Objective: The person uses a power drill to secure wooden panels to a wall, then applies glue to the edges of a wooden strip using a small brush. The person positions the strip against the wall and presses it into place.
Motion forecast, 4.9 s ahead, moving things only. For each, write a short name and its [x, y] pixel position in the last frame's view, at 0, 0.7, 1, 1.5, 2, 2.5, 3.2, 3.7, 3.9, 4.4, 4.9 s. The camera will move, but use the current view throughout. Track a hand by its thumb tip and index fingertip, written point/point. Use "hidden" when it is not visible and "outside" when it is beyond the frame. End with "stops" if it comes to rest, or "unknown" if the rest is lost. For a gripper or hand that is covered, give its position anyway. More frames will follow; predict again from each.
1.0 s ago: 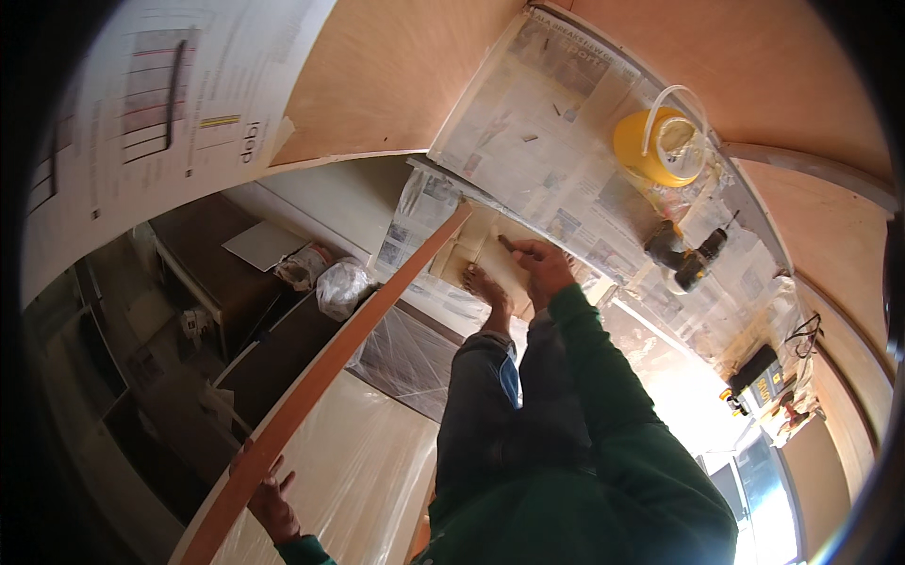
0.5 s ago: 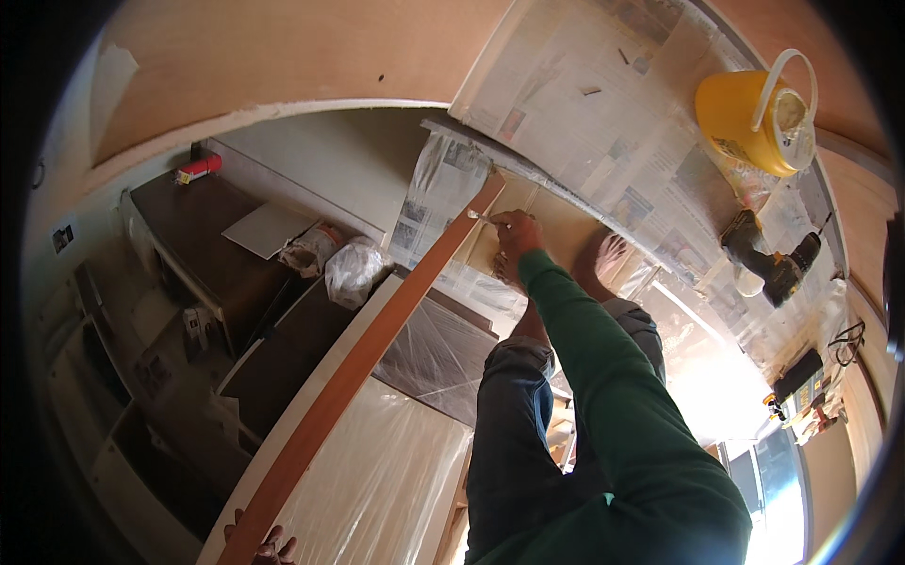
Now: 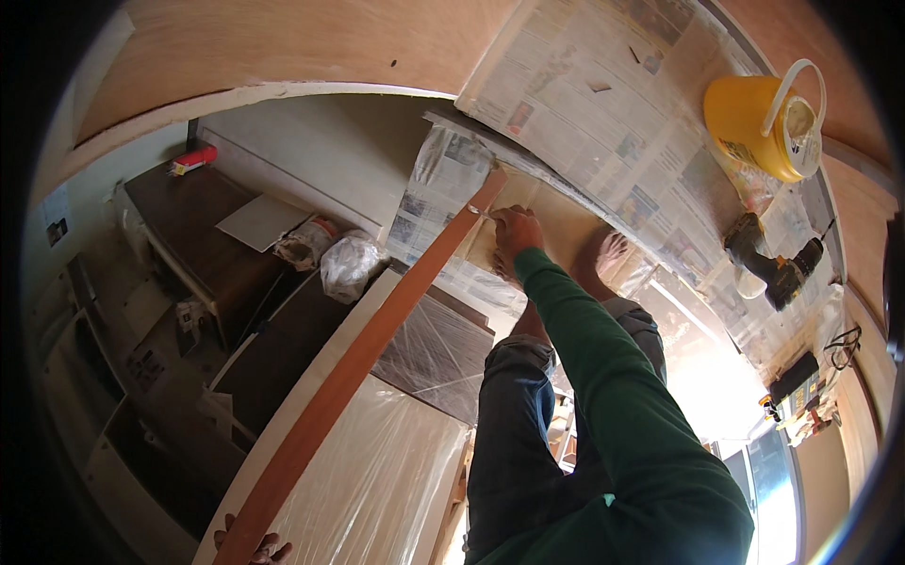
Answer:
long reddish-brown wooden strip: [331, 397] [317, 412] [317, 416] [316, 417] [270, 484] [257, 533] [264, 533] [271, 538] [274, 539] [275, 537] [276, 524]
small glue applicator stick: [482, 213] [498, 226] [497, 227] [484, 227] [443, 375] [328, 451] [327, 452] [339, 463] [344, 474] [362, 436] [376, 440]
left hand: [264, 564]/[221, 526] [254, 546]/[221, 515] [248, 536]/[226, 515] [258, 558]/[216, 517] [256, 538]/[232, 511] [267, 561]/[238, 525] outside/[240, 531] outside/[245, 536] outside/[247, 537] outside/[251, 539] [279, 557]/[243, 531]
right hand: [500, 221]/[493, 216] [509, 238]/[506, 230] [503, 238]/[502, 230] [493, 240]/[492, 235] [435, 379]/[422, 367] [368, 461]/[350, 459] [365, 476]/[341, 465] [382, 488]/[356, 476] [392, 498]/[366, 485] [394, 452]/[384, 438] [406, 448]/[402, 441]

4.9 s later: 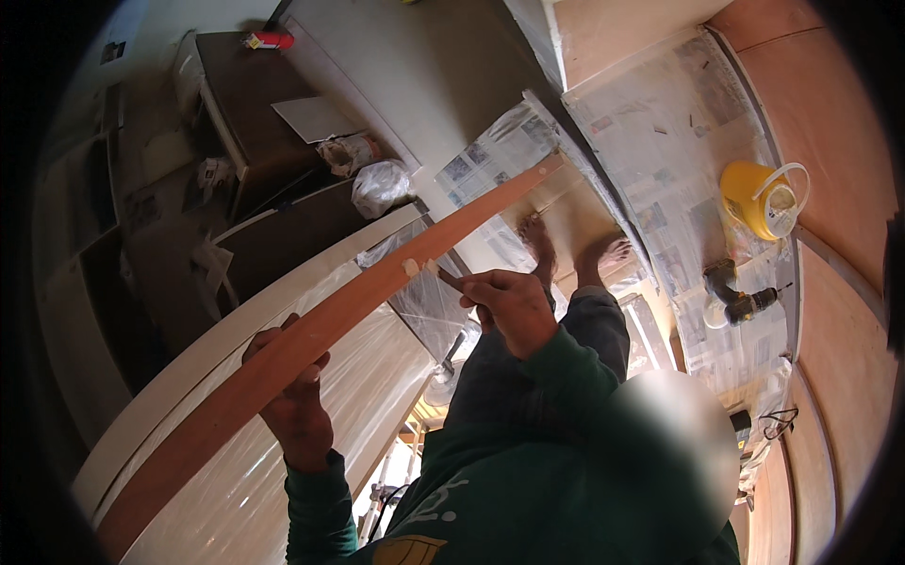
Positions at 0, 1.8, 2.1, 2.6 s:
long reddish-brown wooden strip: [327, 323] [364, 248] stops
small glue applicator stick: [448, 278] [778, 240] [695, 220] [548, 179]
left hand: [312, 361]/[275, 329] [250, 350]/[224, 311] [255, 336]/[224, 306] [245, 352]/[190, 309]
right hand: [475, 287]/[465, 287] [776, 247]/[775, 238] [693, 235]/[694, 222] [555, 190]/[555, 185]

